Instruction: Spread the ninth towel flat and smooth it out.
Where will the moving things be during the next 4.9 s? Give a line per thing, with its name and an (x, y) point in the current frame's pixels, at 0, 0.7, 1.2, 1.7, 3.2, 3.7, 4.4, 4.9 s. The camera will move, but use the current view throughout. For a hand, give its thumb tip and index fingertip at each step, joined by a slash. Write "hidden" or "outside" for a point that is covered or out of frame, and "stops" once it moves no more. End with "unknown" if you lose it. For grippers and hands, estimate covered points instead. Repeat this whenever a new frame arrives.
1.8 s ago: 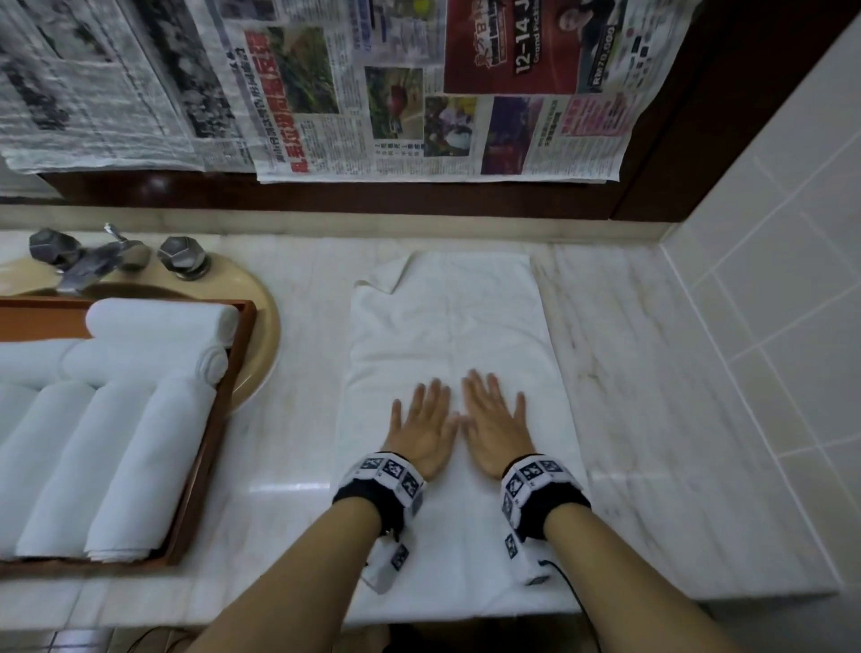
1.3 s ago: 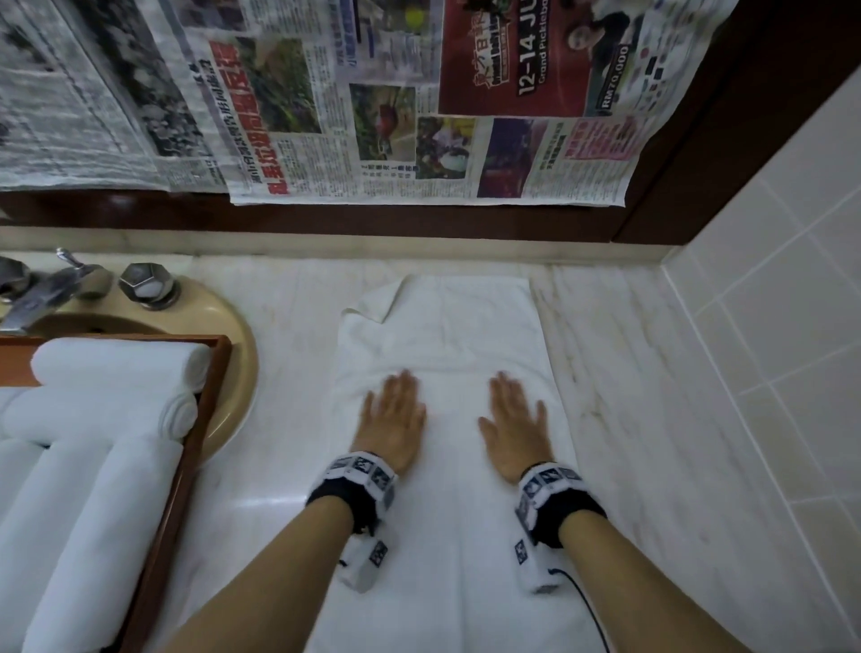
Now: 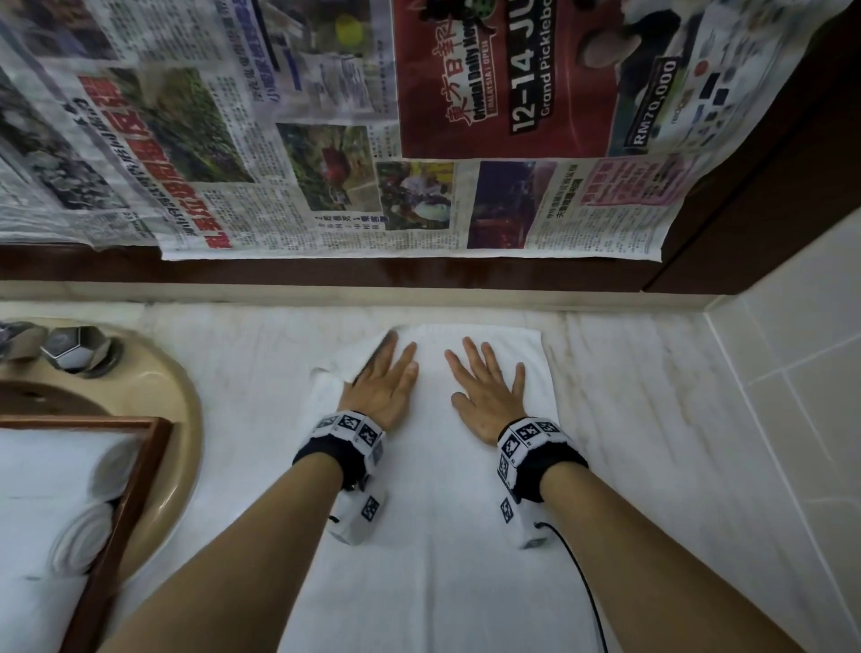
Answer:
white hand towel: (433, 494) (426, 494) (430, 516) (430, 516) (430, 516) (430, 516) (430, 516) (437, 508)
left hand: (410, 367)/(408, 341) (365, 353)/(348, 321) (333, 436)/(314, 396) (356, 532)/(340, 478) outside/(377, 589) (405, 470)/(399, 428) (353, 395)/(340, 358) (353, 394)/(337, 358)
right hand: (457, 394)/(449, 352) (490, 366)/(508, 328) (515, 450)/(539, 408) (476, 557)/(497, 497) outside/(435, 588) (427, 467)/(426, 420) (492, 365)/(501, 333) (526, 333)/(522, 334)

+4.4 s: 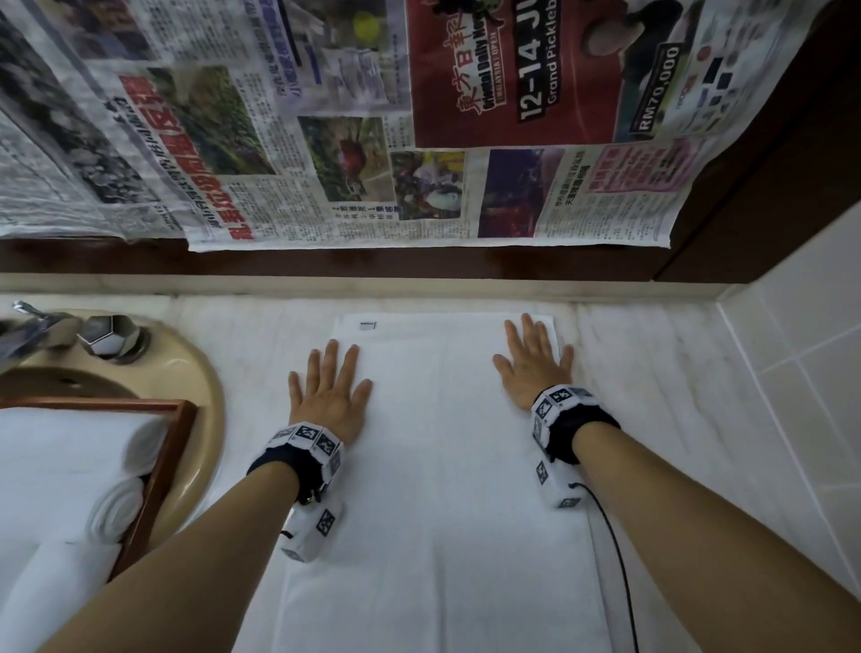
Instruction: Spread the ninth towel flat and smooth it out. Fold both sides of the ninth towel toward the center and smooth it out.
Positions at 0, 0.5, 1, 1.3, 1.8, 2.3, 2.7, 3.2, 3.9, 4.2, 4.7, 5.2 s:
white hand towel: (437, 491) (449, 495) (442, 508) (441, 517) (402, 502) (400, 494) (400, 490) (399, 485) (388, 487) (385, 492) (389, 538) (395, 548)
left hand: (368, 382)/(355, 347) (367, 381)/(352, 346) (449, 406)/(426, 437) (465, 453)/(450, 476) (329, 415)/(340, 449) (318, 409)/(315, 428) (304, 409)/(306, 426) (315, 417)/(314, 435) (321, 416)/(314, 437) (322, 417)/(312, 437) (325, 444)/(311, 445) (391, 579)/(420, 562)
right hand: (503, 354)/(512, 323) (536, 322)/(533, 324) (440, 309)/(431, 313) (451, 310)/(437, 310) (359, 299)/(368, 305) (370, 323)/(363, 317) (365, 317)/(369, 315) (333, 418)/(312, 378) (376, 416)/(365, 368) (403, 400)/(410, 353) (420, 539)/(420, 495) (427, 573)/(422, 499)

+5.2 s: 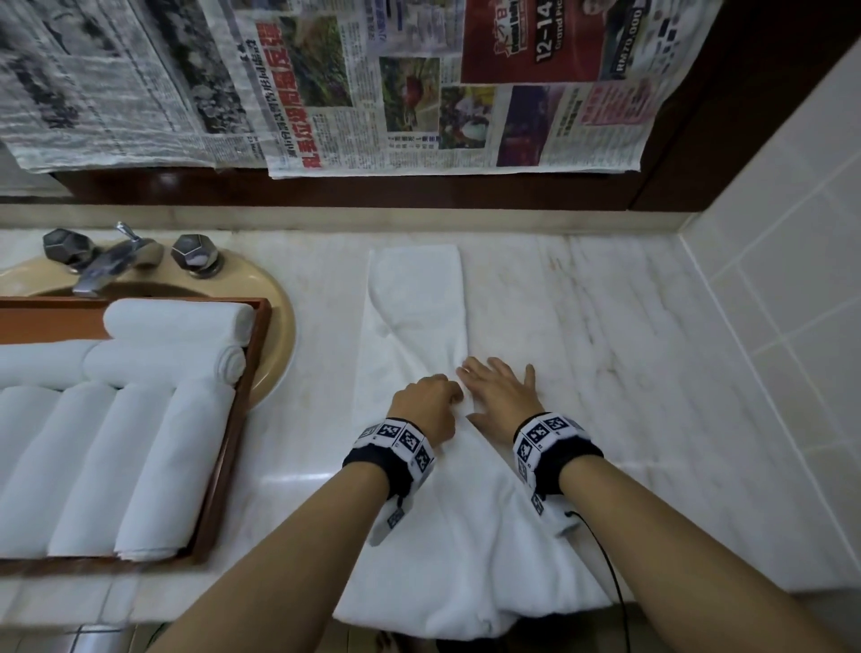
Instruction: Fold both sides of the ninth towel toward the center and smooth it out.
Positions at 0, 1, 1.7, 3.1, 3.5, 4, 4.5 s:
white hand towel: (428, 431) (419, 435) (418, 441) (411, 435) (409, 442) stops
left hand: (441, 411)/(461, 404) (423, 529)/(439, 518) (421, 599)/(440, 595) (357, 570)/(350, 581) (350, 568)/(348, 574) (352, 569)/(350, 580) (357, 577)/(354, 587)
right hand: (465, 416)/(458, 367) (455, 486)/(459, 395) (461, 546)/(464, 459) (366, 504)/(353, 511) (399, 513)/(400, 484) (471, 568)/(495, 582) (484, 569)/(492, 588)

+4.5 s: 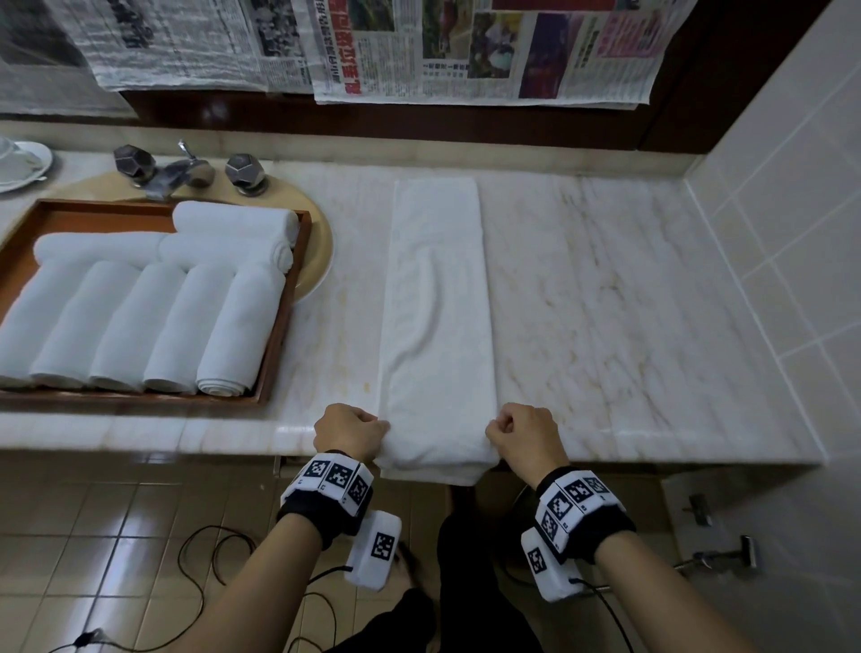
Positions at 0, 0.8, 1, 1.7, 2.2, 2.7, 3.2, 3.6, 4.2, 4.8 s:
white hand towel: (439, 323) (436, 321) (436, 320) (436, 318) (436, 313) (437, 310) (438, 305) (434, 299) (434, 298) (436, 288)
left hand: (389, 424)/(387, 430) (374, 424)/(373, 431) (389, 397)/(367, 371) (416, 328)/(379, 320) (436, 289)/(402, 277) (455, 267)/(440, 248) (458, 239)/(449, 226) (457, 231)/(449, 214) (426, 206)/(420, 190) (430, 227)/(432, 204)
right hand: (495, 425)/(502, 439) (451, 417)/(456, 376) (447, 397)/(451, 359) (468, 358)/(481, 320) (481, 312)/(468, 291) (471, 277)/(468, 258) (463, 282)/(474, 274) (463, 264)/(465, 227) (463, 266)/(474, 231) (460, 238)/(477, 212)

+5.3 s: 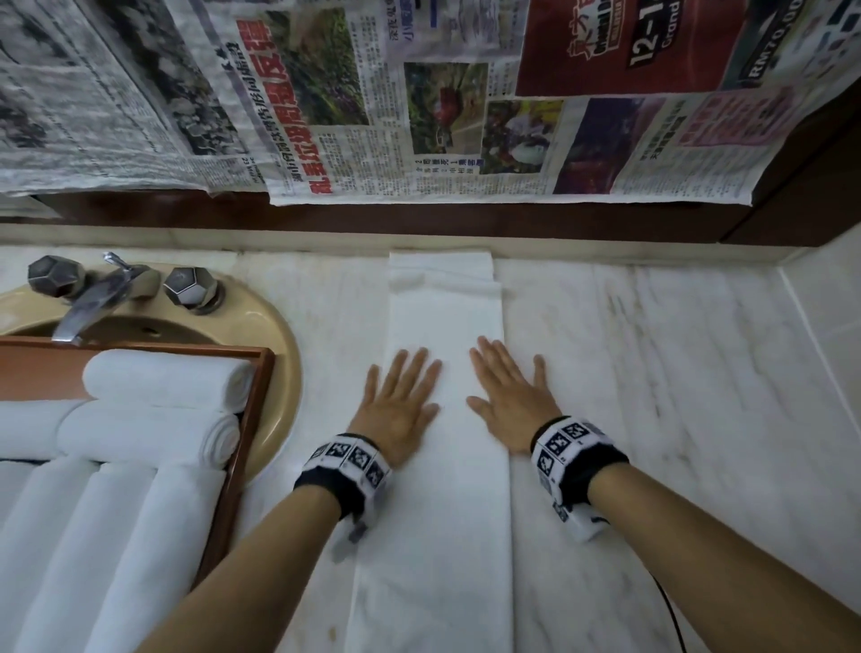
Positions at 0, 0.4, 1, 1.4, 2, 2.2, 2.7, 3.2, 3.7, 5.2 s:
white hand towel: (441, 442) (441, 456) (439, 490) (439, 490) (438, 498) (437, 501) (437, 480) (435, 496) (434, 512) (440, 477)
left hand: (425, 395)/(423, 354) (426, 432)/(420, 388) (366, 499)/(356, 452) (392, 542)/(384, 488) (396, 578)/(385, 517) (399, 536)/(390, 479) (402, 572)/(395, 510) (389, 615)/(373, 550) outside/(398, 583) (447, 429)/(421, 390)
right hand: (477, 391)/(484, 348) (466, 442)/(482, 393) (491, 500)/(515, 450) (476, 557)/(494, 498) (475, 595)/(494, 529) (473, 553)/(491, 491) (463, 583)/(470, 515) (472, 626)/(496, 559) outside/(465, 587) (473, 462)/(476, 415)

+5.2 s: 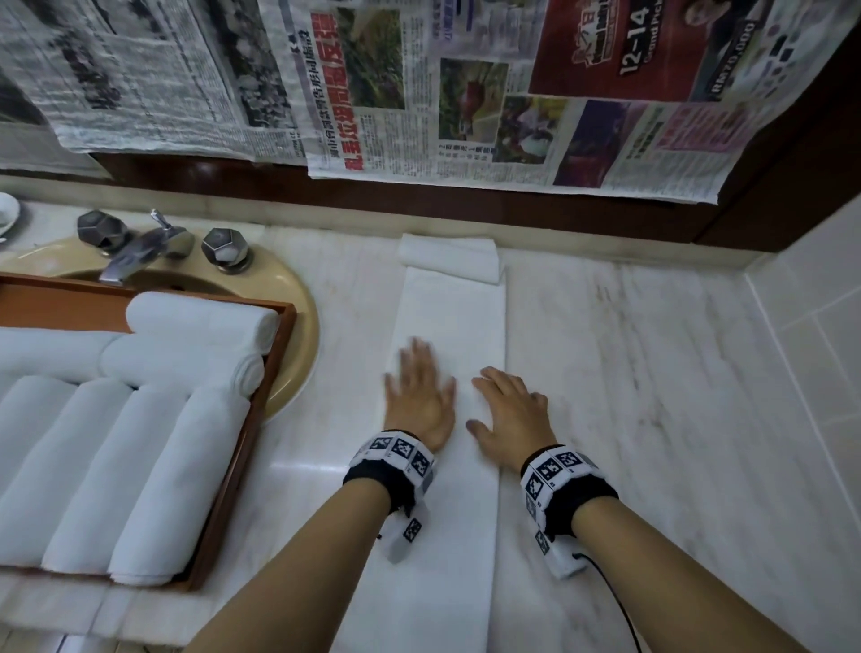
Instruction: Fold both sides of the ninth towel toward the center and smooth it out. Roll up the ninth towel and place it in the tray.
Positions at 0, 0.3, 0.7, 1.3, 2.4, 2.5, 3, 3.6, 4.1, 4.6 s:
white hand towel: (441, 424) (442, 412) (443, 416) (437, 446) (434, 459) (436, 458) (437, 452) stops
left hand: (450, 380)/(429, 348) (411, 364)/(393, 333) (434, 384)/(421, 345) (363, 576)/(370, 506) (358, 606)/(359, 592) (359, 600)/(359, 591) (365, 588)/(371, 584) (377, 602)/(373, 587) (370, 585)/(378, 569) (363, 572)/(374, 572)
right hand: (471, 413)/(476, 374) (479, 405)/(479, 359) (463, 418)/(464, 371) (455, 570)/(474, 510) (484, 621)/(480, 612) (487, 618)/(484, 615) (488, 606)/(481, 610) (470, 627)/(471, 617) (482, 606)/(476, 596) (490, 586)/(480, 585)

